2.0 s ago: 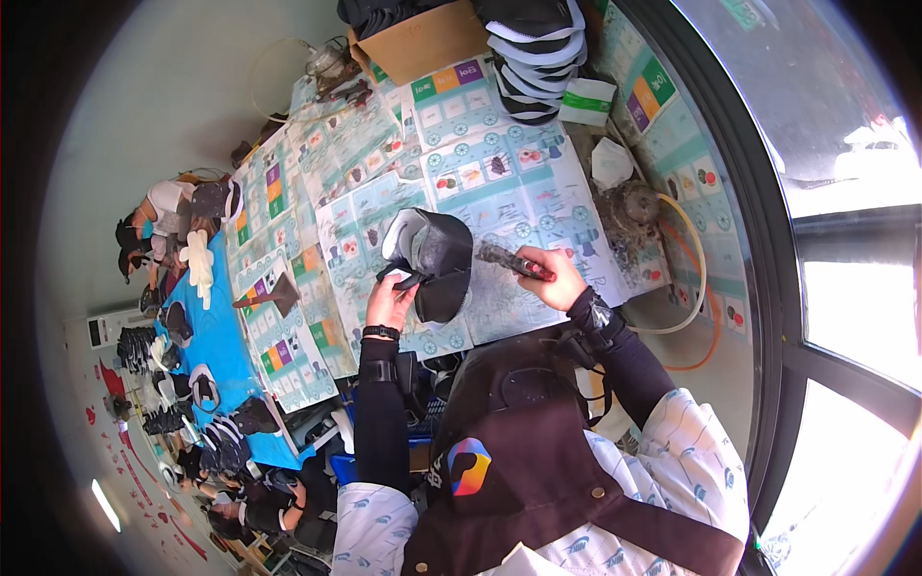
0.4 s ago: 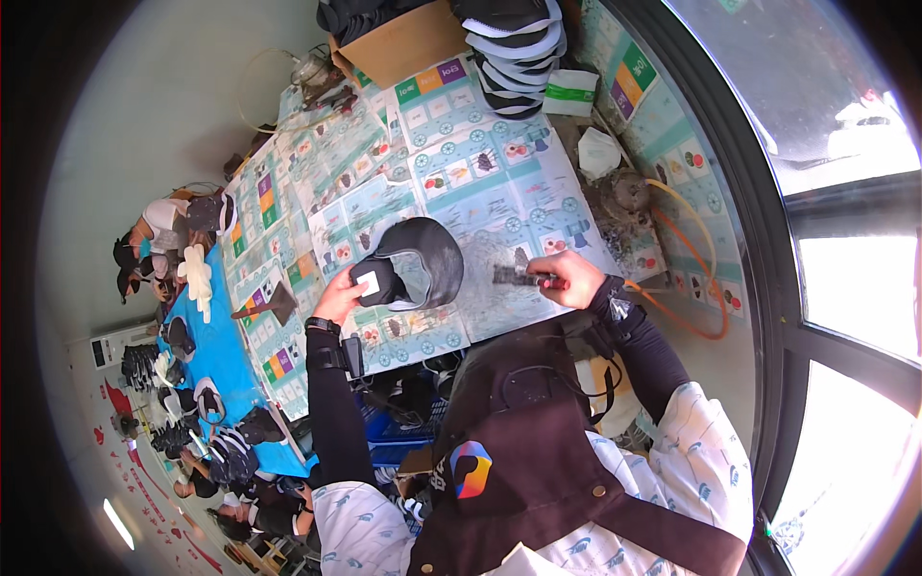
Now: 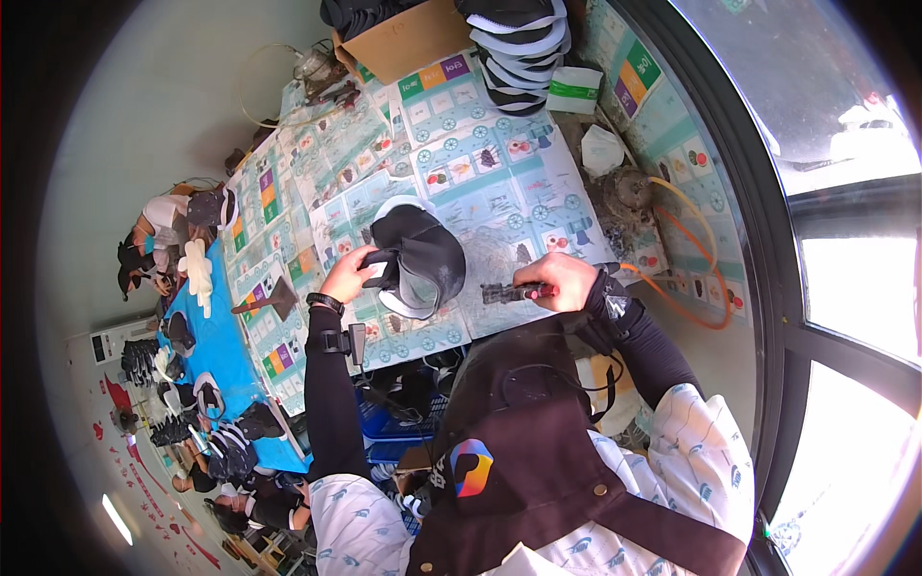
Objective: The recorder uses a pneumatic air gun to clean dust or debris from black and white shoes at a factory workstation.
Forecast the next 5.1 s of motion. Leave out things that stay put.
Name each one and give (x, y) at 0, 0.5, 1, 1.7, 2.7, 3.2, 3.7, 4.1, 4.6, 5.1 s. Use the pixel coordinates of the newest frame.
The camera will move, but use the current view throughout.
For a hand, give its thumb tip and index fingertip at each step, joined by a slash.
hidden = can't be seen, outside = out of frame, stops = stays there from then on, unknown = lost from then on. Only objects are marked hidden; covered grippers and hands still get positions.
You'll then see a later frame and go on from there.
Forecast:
black and grey shoe upper: (415, 261) (428, 266) (424, 272) (408, 273) (349, 387) (337, 379) (352, 379) (341, 392) (342, 402) (343, 405)
pneumatic air gun: (519, 292) (519, 281) (529, 280) (536, 254) hidden hidden hidden hidden hidden hidden
left hand: (375, 267)/(379, 251) (387, 269)/(390, 255) (385, 275)/(388, 262) (360, 299)/(359, 286) (343, 406)/(342, 403) (334, 386)/(339, 389) (341, 389)/(351, 389) (338, 404)/(344, 401) (339, 415)/(346, 415) (338, 418)/(348, 420)
right hand: (539, 288)/(522, 279) (540, 282)/(526, 273) (548, 280)/(538, 272) (538, 263)/(526, 248) (510, 250)/(502, 239) (499, 250)/(488, 238) (519, 256)/(520, 242) (512, 265)/(510, 252) (488, 264)/(486, 256) unknown

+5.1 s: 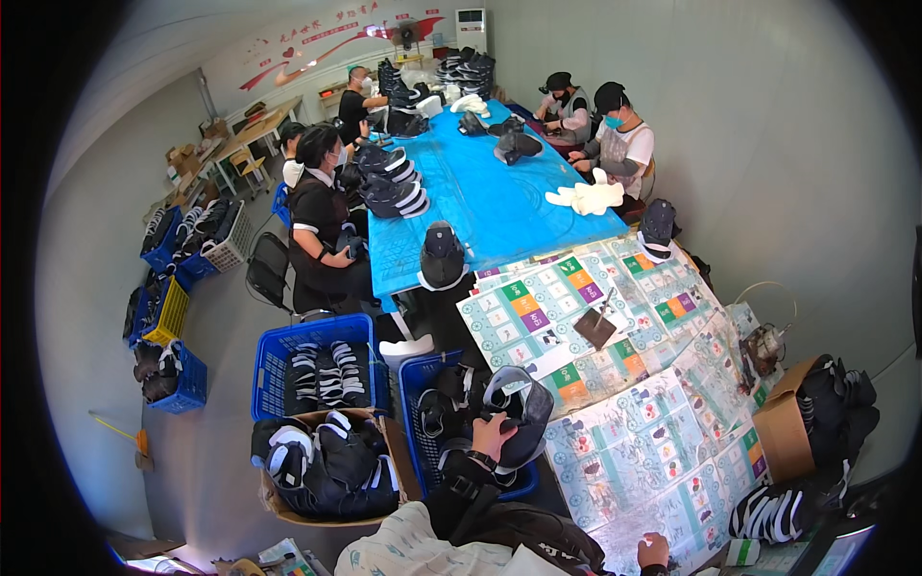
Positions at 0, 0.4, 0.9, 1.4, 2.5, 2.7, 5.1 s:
black and grey shoe upper: (517, 416) (517, 415) (517, 420) (519, 424) (479, 185) (465, 102) hidden
left hand: (503, 409)/(493, 414) (504, 411)/(493, 416) (503, 416)/(501, 421) (503, 421)/(501, 425) (468, 187)/(456, 181) (519, 148)/(491, 115) (482, 446)/(479, 443)

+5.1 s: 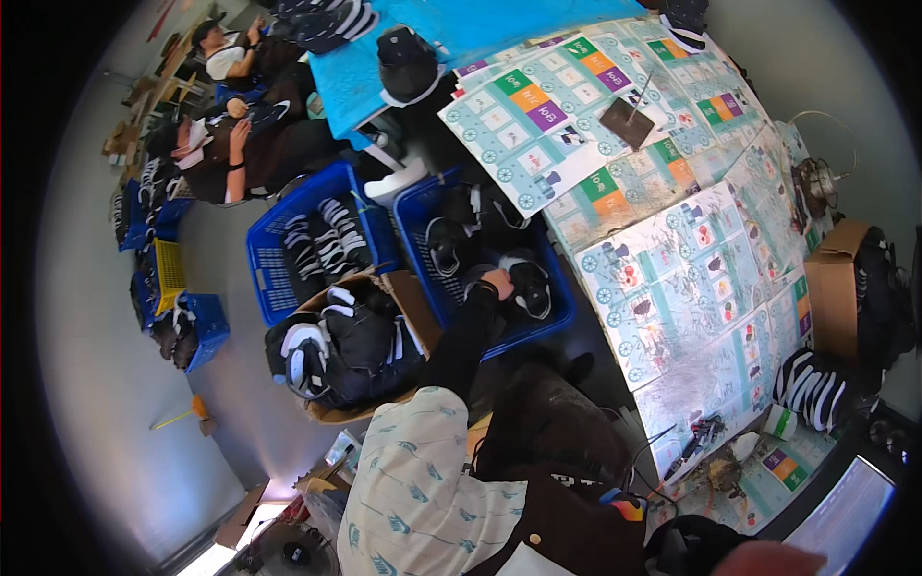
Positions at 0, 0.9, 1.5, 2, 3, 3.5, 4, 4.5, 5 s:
black shoe upper with white trim: hidden hidden (480, 237) (632, 352) (635, 370) (637, 370) (632, 361) (624, 376) (626, 366)
left hand: (511, 282)/(507, 278) (500, 168)/(494, 153) (469, 238)/(457, 237) (622, 353)/(634, 310) (626, 362)/(632, 353) (632, 352)/(630, 349) (628, 339)/(625, 334) (622, 336)/(618, 334) (624, 314)/(629, 317)

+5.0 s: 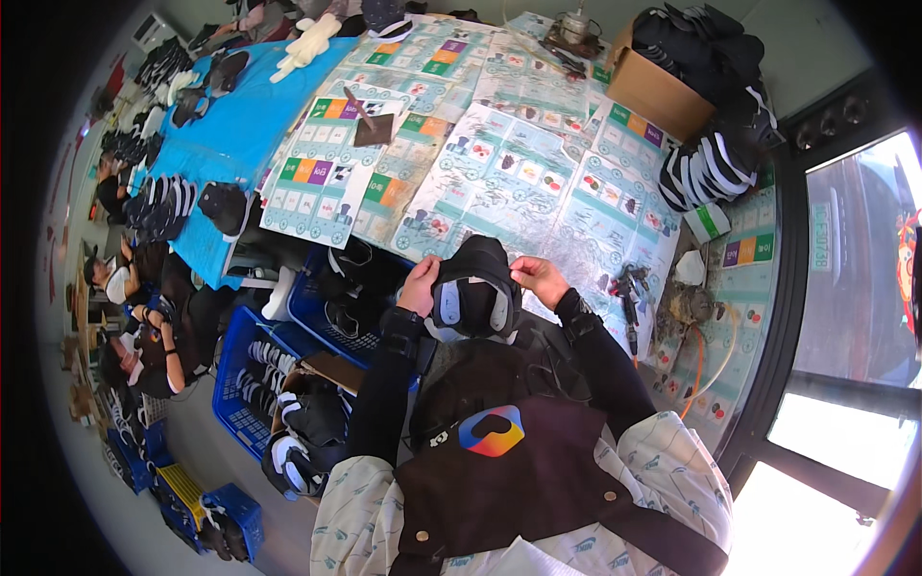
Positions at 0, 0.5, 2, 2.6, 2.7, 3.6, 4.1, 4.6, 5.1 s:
pneumatic air gun: (631, 292) (631, 292) (635, 285) (597, 281) (605, 276) (616, 283) (614, 288) (599, 289) (600, 294)
black shoe upper with white trim: (473, 291) (507, 259) (527, 250) stops
left hand: (434, 257)/(443, 256) (466, 211)/(478, 207) (509, 225)/(504, 212) (513, 222)/(506, 216) (514, 222)/(507, 216) (519, 224)/(511, 216) (512, 224)/(508, 215) stops
right hand: (511, 270)/(509, 266) (549, 226)/(542, 205) (629, 300)/(636, 292) (592, 295)/(587, 289) (594, 290)/(590, 284) (606, 298)/(602, 291) (606, 302)/(602, 295) (595, 301)/(588, 294) (596, 305)/(590, 300)

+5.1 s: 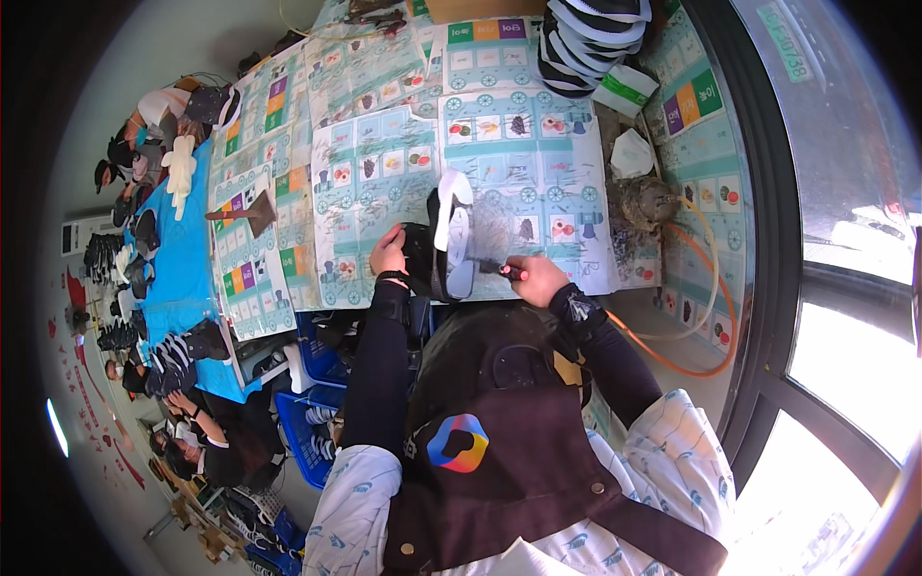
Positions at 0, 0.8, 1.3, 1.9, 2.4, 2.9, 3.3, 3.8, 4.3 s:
pneumatic air gun: (498, 269) (502, 241) (505, 263) (500, 269) (518, 264) (494, 265) (496, 257) (499, 259) (488, 270)
black shoe upper with white trim: (442, 238) (446, 231) (449, 242) (445, 250) (442, 254) (435, 257) (436, 263) (438, 269) (433, 273)
left hand: (401, 225)/(398, 218) (398, 228)/(401, 208) (404, 243)/(421, 223) (415, 234)/(416, 242) (406, 224)/(406, 231) (416, 227)/(399, 223) (414, 234)/(397, 226) (408, 259)/(399, 240) (407, 269)/(400, 242)
right hand: (515, 272)/(508, 266) (521, 248)/(513, 238) (524, 270)/(517, 259) (518, 275)/(508, 265) (529, 277)/(519, 266) (509, 269)/(507, 264) (506, 264)/(504, 259) (509, 268)/(505, 263) (501, 280)/(493, 270)

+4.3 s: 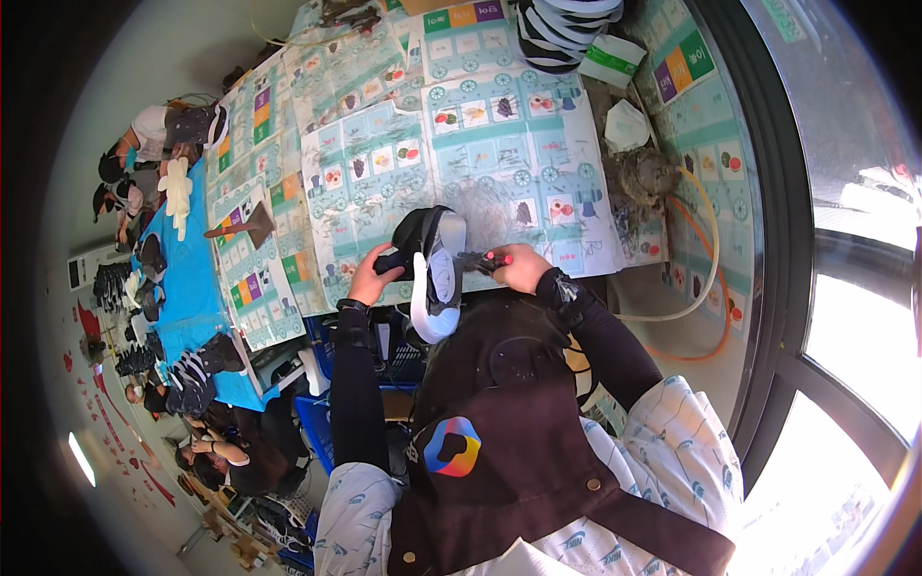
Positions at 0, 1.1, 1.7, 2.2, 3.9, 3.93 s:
pneumatic air gun: (483, 261) (499, 257) (564, 222) (542, 218) (554, 227) (556, 227)
black shoe upper with white trim: (429, 269) (436, 269) (401, 239) (400, 239) (393, 276) (392, 277)
left hand: (402, 268)/(393, 242) (407, 266)/(395, 242) (404, 247)/(398, 240) (390, 228)/(368, 223) (385, 266)/(378, 259) (385, 265)/(378, 259)
right hand: (497, 270)/(488, 261) (506, 269)/(505, 263) (559, 244)/(548, 228) (553, 238)/(538, 224) (564, 249)/(546, 230) (565, 252)/(548, 232)

